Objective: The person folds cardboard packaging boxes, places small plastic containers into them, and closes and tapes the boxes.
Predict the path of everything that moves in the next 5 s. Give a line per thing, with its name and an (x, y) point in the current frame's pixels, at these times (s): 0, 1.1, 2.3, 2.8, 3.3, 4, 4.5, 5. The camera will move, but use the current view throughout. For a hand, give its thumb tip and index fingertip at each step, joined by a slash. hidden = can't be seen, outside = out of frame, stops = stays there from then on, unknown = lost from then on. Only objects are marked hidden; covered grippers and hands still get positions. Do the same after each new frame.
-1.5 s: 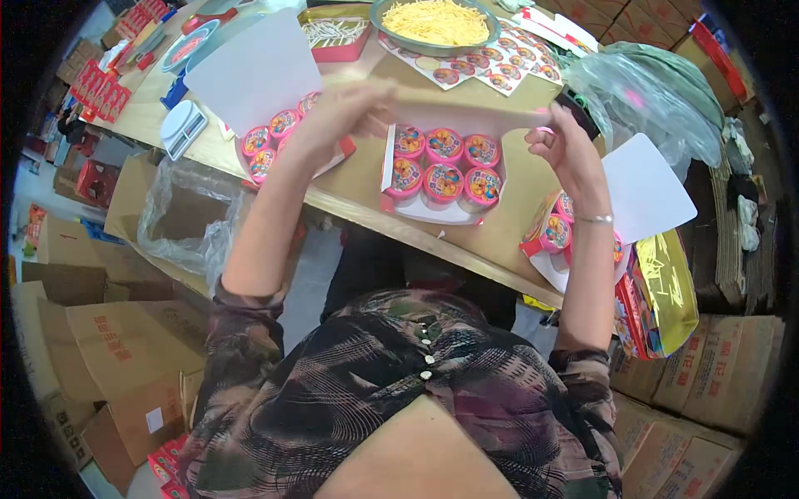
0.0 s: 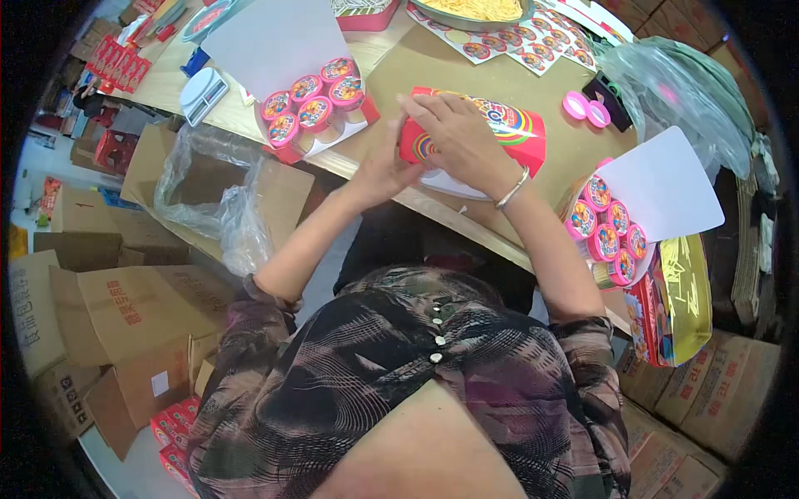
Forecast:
red cartoon-printed cardboard box: (474, 140) (475, 143) (484, 149) (485, 145) (483, 140) (556, 131) stops
left hand: (421, 165)/(418, 111) (433, 166)/(459, 129) (517, 188)/(553, 155) (508, 193)/(546, 156) (513, 204)/(543, 155) (472, 100)/(470, 26) (530, 377)/(717, 275) (523, 437)/(701, 388)
right hand: (434, 145)/(417, 107) (519, 181)/(514, 136) (546, 163)/(537, 144) (534, 166)/(530, 143) (530, 172)/(534, 148) (636, 121)/(629, 73) unknown

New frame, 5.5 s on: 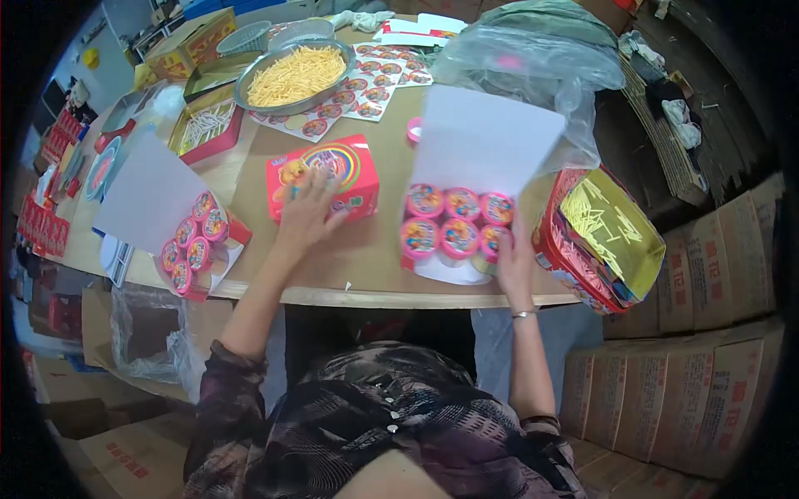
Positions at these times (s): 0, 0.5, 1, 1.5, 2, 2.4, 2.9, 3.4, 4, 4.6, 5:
red cartoon-printed cardboard box: (458, 225) (431, 214) (430, 216) (433, 220) (439, 217) (439, 215) (439, 213) (440, 211) stops
left hand: (344, 210)/(334, 172) (406, 233)/(399, 191) (385, 224)/(396, 192) (395, 222)/(396, 185) (402, 216)/(401, 184) unknown
right hand: (503, 238)/(513, 207) (463, 240)/(472, 204) (464, 241)/(465, 210) (510, 204)/(505, 192) (497, 202)/(480, 197) (443, 287)/(444, 277) (471, 284)/(470, 273) (479, 273)/(476, 262) (486, 277)/(486, 260) (543, 147)/(519, 152) (503, 235)/(499, 192)

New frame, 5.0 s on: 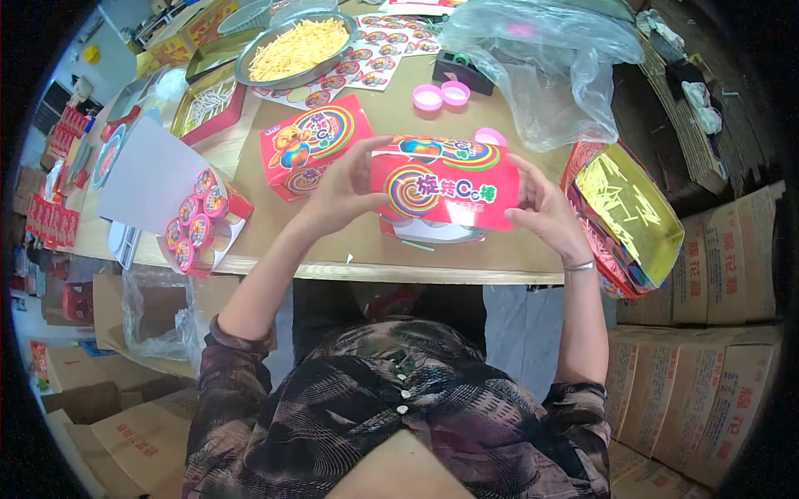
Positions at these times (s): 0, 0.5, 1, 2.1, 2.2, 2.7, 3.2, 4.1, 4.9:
left hand: (391, 200)/(397, 153) (388, 206)/(403, 164) (394, 224)/(375, 172) (397, 221)/(413, 185) (402, 224)/(412, 186) (418, 218)/(416, 171) (413, 225)/(415, 173) (413, 224)/(420, 177) (411, 220)/(411, 176)
right hand: (504, 214)/(500, 168) (507, 224)/(504, 176) (416, 203)/(389, 165) (482, 224)/(481, 187) (479, 217)/(491, 180) (481, 220)/(503, 173) (491, 213)/(490, 182) (490, 236)/(490, 219) (479, 192)/(491, 168)

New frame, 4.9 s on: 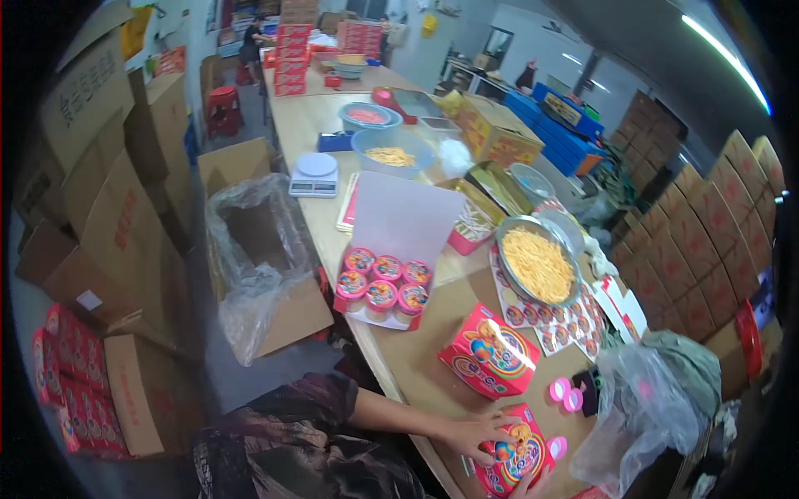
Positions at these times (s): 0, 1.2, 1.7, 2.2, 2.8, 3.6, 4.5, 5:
red cartoon-printed cardboard box: (513, 452) (548, 387) (514, 342) (521, 312) stops
red cartoon-printed cardboard box: (383, 286) (383, 286) (383, 286) (382, 290) (459, 373) (464, 372) (466, 364) (461, 362)
left hand: (487, 453)/(517, 434) (543, 364)/(548, 328) (486, 305)/(487, 276) (352, 262)/(360, 257) (438, 359)/(436, 318) (448, 386)/(456, 338) (456, 373)/(469, 333) (476, 276)/(479, 289)
right hand: (527, 470)/(545, 463) (576, 417)/(598, 398) (556, 362)/(573, 352) (418, 290)/(411, 280) (428, 348)/(449, 327) (462, 381)/(499, 371) (473, 374)/(499, 354) (548, 365)/(544, 353)

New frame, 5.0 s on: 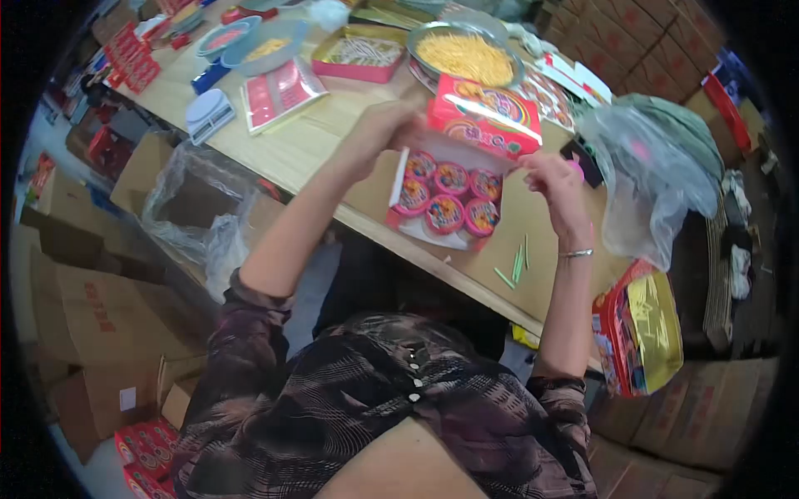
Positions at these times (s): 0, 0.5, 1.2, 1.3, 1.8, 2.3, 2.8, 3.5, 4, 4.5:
left hand: (408, 102)/(420, 114) (401, 202)/(413, 158) (400, 213)/(408, 170) (398, 218)/(399, 173) (398, 225)/(386, 179) (394, 221)/(378, 177) (404, 220)/(394, 179) (400, 220)/(398, 185) (400, 225)/(396, 186) (407, 226)/(394, 177)
right hand: (540, 165)/(530, 154) (495, 233)/(494, 199) (462, 217)/(458, 186) (418, 206)/(403, 175) (408, 205)/(385, 177) (408, 198)/(391, 186) (418, 213)/(408, 177) (440, 219)/(432, 187) (441, 222)/(431, 188) (457, 230)/(449, 193)

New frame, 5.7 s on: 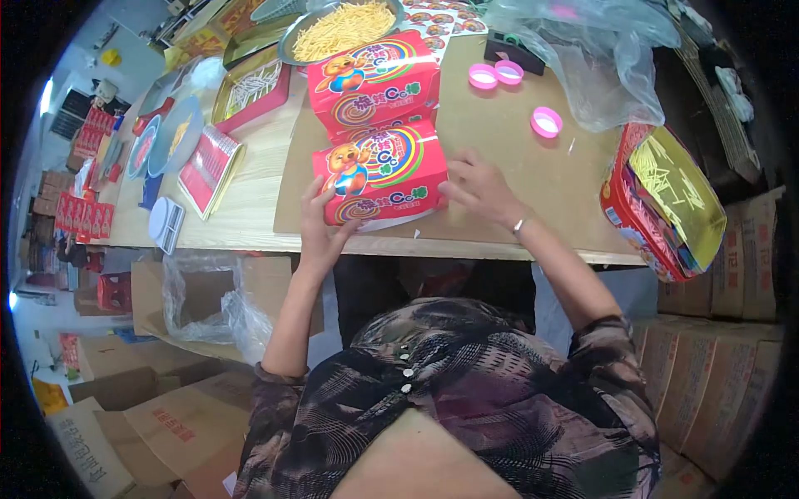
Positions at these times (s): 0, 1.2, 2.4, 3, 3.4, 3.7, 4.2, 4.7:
red cartoon-printed cardboard box: (382, 175) (384, 176) (383, 180) (377, 175) (379, 178) (378, 170) (380, 172) (411, 185)
left hand: (357, 220)/(334, 188) (361, 218)/(335, 189) (363, 222)/(346, 195) (349, 229)/(338, 194) (357, 223)/(341, 194) (363, 209)/(342, 182) (268, 200)/(246, 180) (147, 206)/(129, 220)
right hand: (444, 193)/(443, 176) (448, 207)/(448, 193) (442, 208)/(436, 167) (415, 206)/(394, 171) (433, 208)/(404, 176) (432, 199)/(406, 171) (436, 201)/(415, 170) (442, 202)/(429, 176)

